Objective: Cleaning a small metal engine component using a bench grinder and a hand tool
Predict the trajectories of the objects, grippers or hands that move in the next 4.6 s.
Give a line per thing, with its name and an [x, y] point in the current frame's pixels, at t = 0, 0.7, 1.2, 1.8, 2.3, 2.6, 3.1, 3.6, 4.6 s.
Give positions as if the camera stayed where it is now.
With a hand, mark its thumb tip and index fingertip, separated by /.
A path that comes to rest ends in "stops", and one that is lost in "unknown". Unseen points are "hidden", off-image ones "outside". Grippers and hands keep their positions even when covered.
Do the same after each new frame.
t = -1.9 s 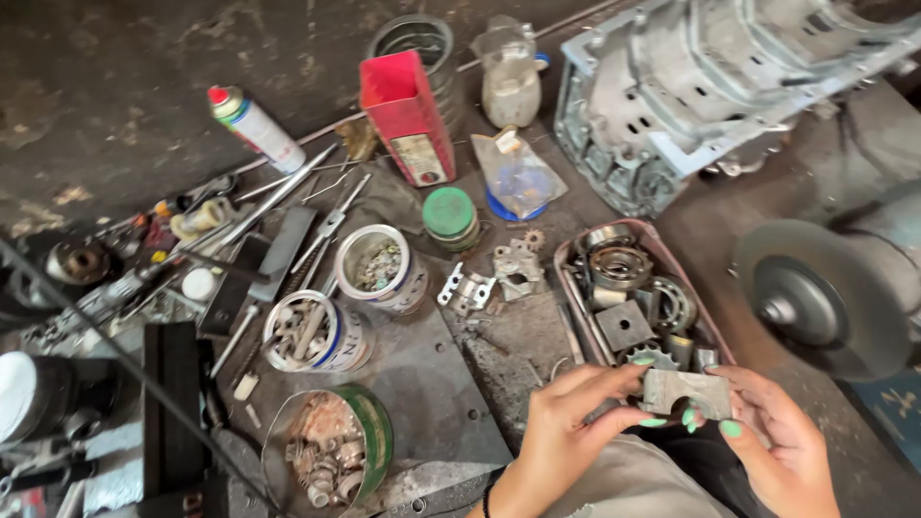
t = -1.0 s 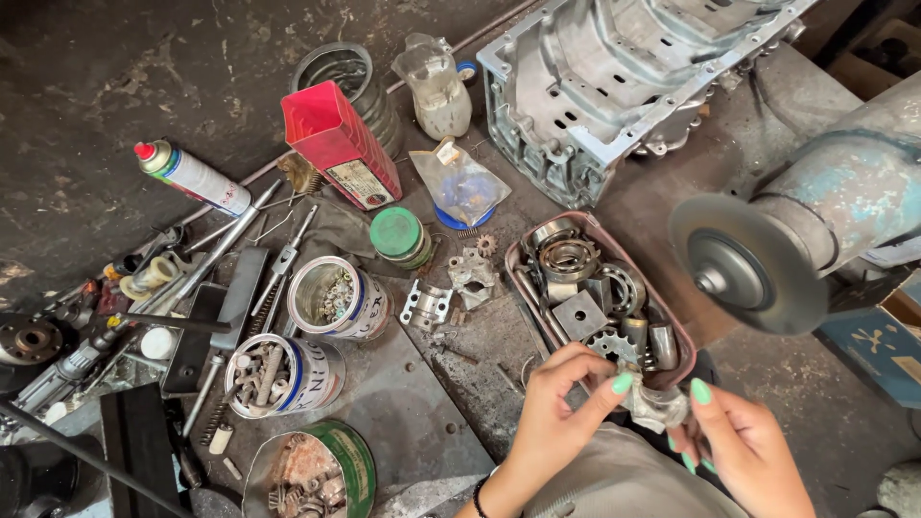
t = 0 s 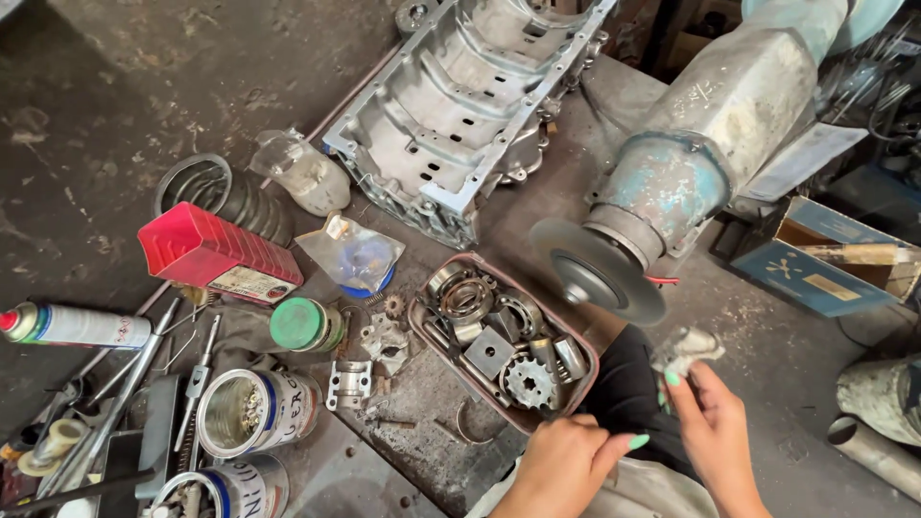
small metal bearing cap: [688, 353] [662, 340] [680, 404] [663, 378] [674, 341] [667, 337] [666, 339] [664, 351] [657, 336]
left hand: [637, 442]/[605, 450] [622, 435]/[590, 451] [673, 424]/[668, 393] [655, 399]/[654, 382] [652, 362]/[657, 358] [640, 359]/[651, 368] [640, 359]/[651, 367] [646, 367]/[649, 361] [646, 353]/[642, 375]
right hand: [672, 376]/[670, 390] [644, 364]/[646, 373] [667, 431]/[696, 451] [692, 381]/[678, 402] [706, 349]/[697, 362] [701, 343]/[678, 353] [696, 346]/[677, 353] [692, 359]/[675, 369] [677, 351]/[675, 339]

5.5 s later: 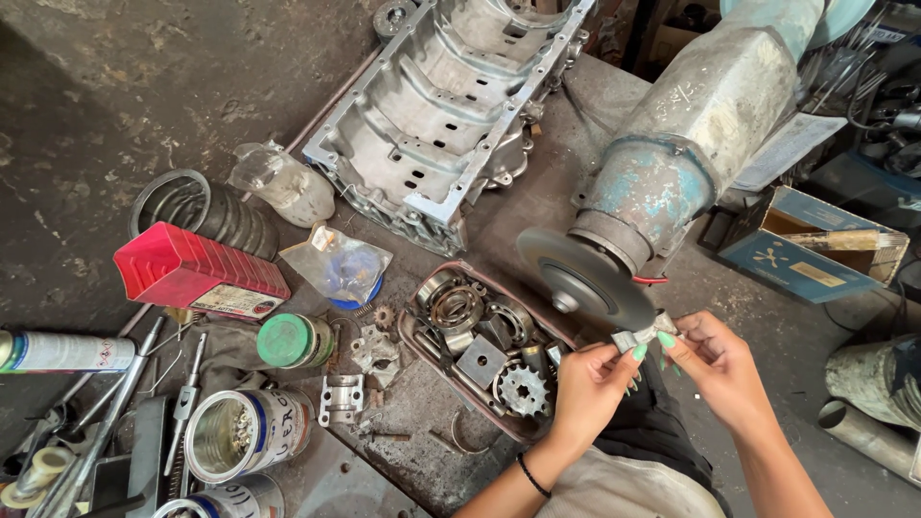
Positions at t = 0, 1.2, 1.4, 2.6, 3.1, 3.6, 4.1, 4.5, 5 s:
small metal bearing cap: [645, 334] [640, 338] [643, 346] [637, 340] [631, 344] [634, 341] [677, 405] [687, 437] [701, 457]
left hand: [640, 351]/[631, 378] [635, 357]/[634, 377] [634, 366]/[635, 379] [633, 357]/[636, 377] [627, 363]/[633, 377] [632, 360]/[638, 365] [638, 395]/[652, 378] [656, 414]/[669, 401] [673, 431]/[703, 411]
right hand: [664, 340]/[668, 343] [662, 348]/[678, 347] [665, 355]/[679, 348] [657, 347]/[670, 350] [654, 350]/[658, 345] [654, 348]/[664, 349] [716, 433]/[705, 391] [735, 408]/[707, 420] [732, 462]/[678, 462]

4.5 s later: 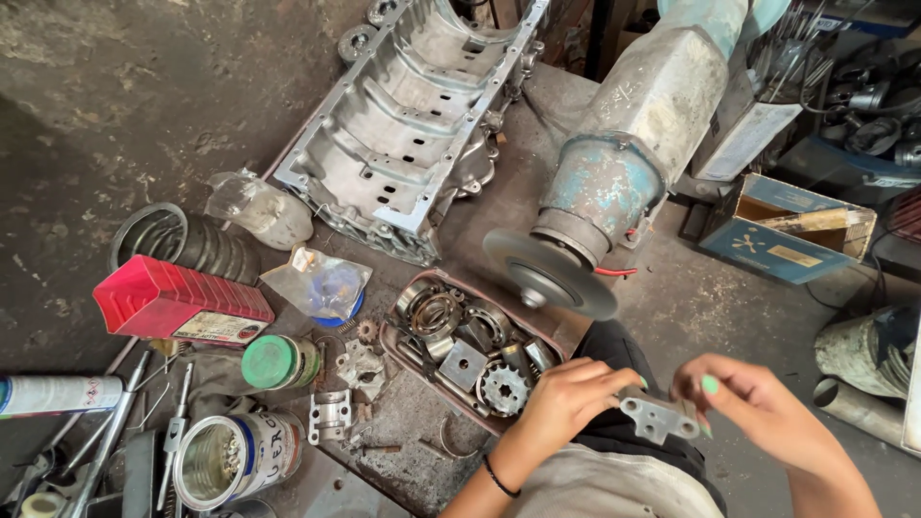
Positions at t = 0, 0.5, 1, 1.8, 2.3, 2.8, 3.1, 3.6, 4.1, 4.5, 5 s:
small metal bearing cap: [658, 416] [673, 435] [651, 355] [649, 372] [645, 337] [639, 333] [636, 333] [630, 335] [616, 332] [628, 330] [630, 329]
left hand: [627, 397]/[639, 383] [642, 411]/[669, 389] [648, 390]/[649, 359] [621, 356]/[641, 374] [641, 399]/[649, 374] [621, 382]/[634, 359] [622, 384]/[632, 355] [613, 357]/[611, 342] [593, 340]/[593, 337] [607, 345]/[601, 344] [606, 341]/[609, 366]
right hand: [702, 384]/[680, 399] [704, 437]/[657, 443] [669, 379]/[647, 376] [663, 400]/[651, 338] [657, 358]/[667, 337] [650, 351]/[666, 335] [645, 352]/[663, 333] [641, 358]/[651, 334] [624, 350]/[636, 330] [642, 348]/[648, 315] [639, 351]/[646, 324]

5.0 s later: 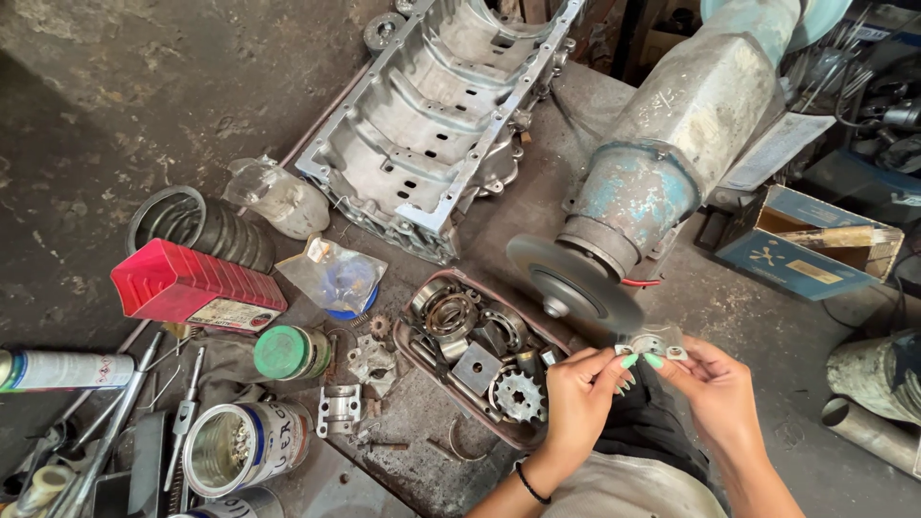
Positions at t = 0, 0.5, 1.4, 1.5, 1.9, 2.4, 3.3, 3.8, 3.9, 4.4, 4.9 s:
small metal bearing cap: [651, 344] [640, 341] [633, 350] [635, 356] [645, 373] [634, 347] [625, 345] [623, 345] [622, 347] [632, 367] [672, 429]
left hand: [626, 355]/[627, 381] [620, 354]/[627, 377] [613, 361]/[621, 387] [615, 371]/[617, 397] [641, 398]/[631, 363] [635, 366]/[636, 353] [623, 364]/[625, 363] [619, 363]/[623, 366] [618, 363]/[622, 368] [625, 391]/[616, 360] [660, 446]/[658, 419]
right hand: [656, 366]/[665, 338] [649, 358]/[654, 345] [641, 367]/[645, 356] [644, 372]/[647, 361] [657, 384]/[651, 366] [644, 360]/[636, 343] [634, 362]/[625, 364] [630, 363]/[623, 379] [627, 364]/[621, 379] [640, 394]/[630, 377] [676, 442]/[672, 409]

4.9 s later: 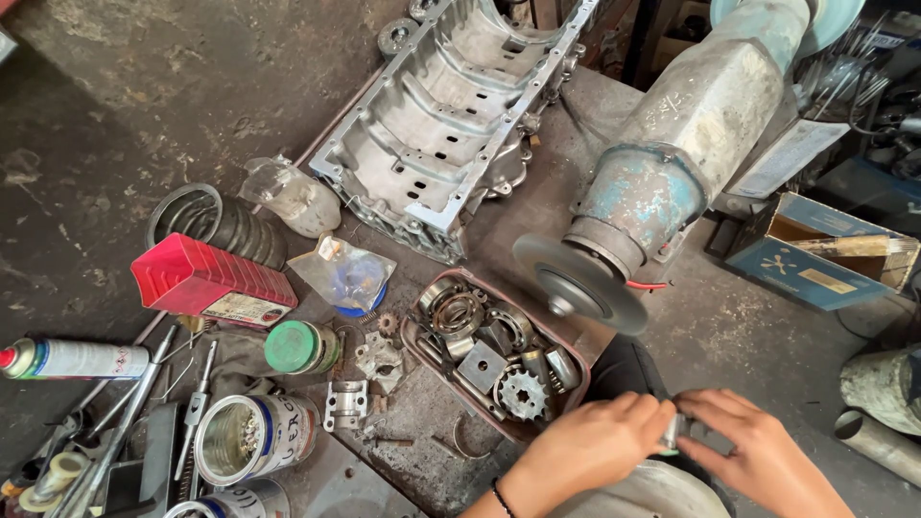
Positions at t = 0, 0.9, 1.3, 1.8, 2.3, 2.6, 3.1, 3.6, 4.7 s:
small metal bearing cap: [672, 429] [662, 359] [658, 352] [650, 351] [660, 340] [659, 339] [674, 390] [688, 454] [638, 350]
left hand: [660, 445]/[657, 418] [641, 378]/[634, 354] [642, 374]/[632, 346] [633, 364]/[632, 350] [656, 398]/[653, 376] [656, 397]/[654, 375] [664, 397]/[661, 368] [659, 441]/[703, 433] [621, 362]/[635, 364]
right hand: [676, 442]/[673, 410] [664, 374]/[668, 343] [683, 374]/[669, 340] [671, 366]/[666, 346] [674, 360]/[685, 341] [672, 359]/[690, 340] [690, 416]/[674, 385] [664, 474]/[658, 472] [633, 374]/[636, 377]

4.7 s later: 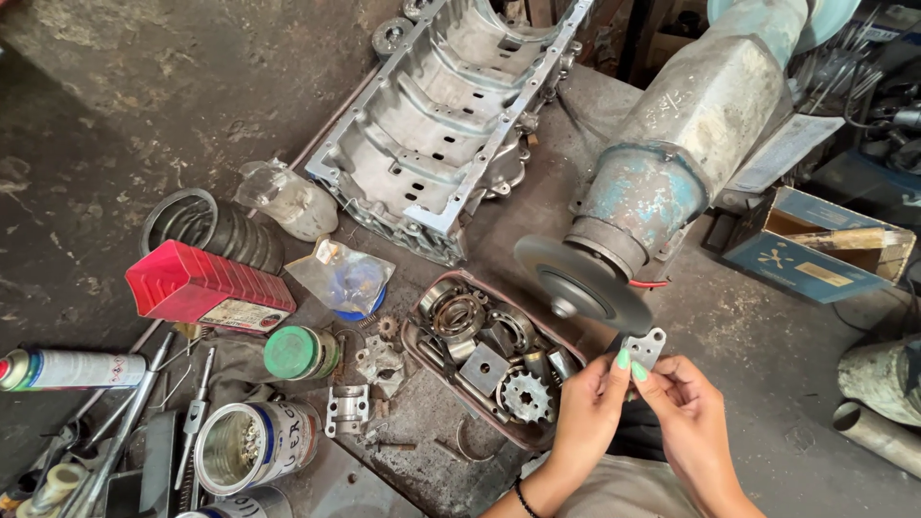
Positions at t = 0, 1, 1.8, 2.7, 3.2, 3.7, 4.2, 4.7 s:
small metal bearing cap: [642, 350] [671, 389] [658, 355] [649, 349] [658, 361] [655, 355] [651, 349] [658, 346]
left hand: [625, 363]/[638, 364] [674, 413]/[665, 374] [658, 372]/[658, 355] [646, 359]/[651, 351] [653, 375]/[659, 362] [648, 367]/[657, 356] [644, 357]/[653, 359] [656, 360]/[662, 355]
right hand: [637, 374]/[640, 377] [673, 421]/[674, 409] [678, 384]/[678, 365] [664, 372]/[666, 355] [673, 390]/[678, 357] [669, 375]/[671, 353] [664, 367]/[671, 350] [673, 365]/[676, 342]

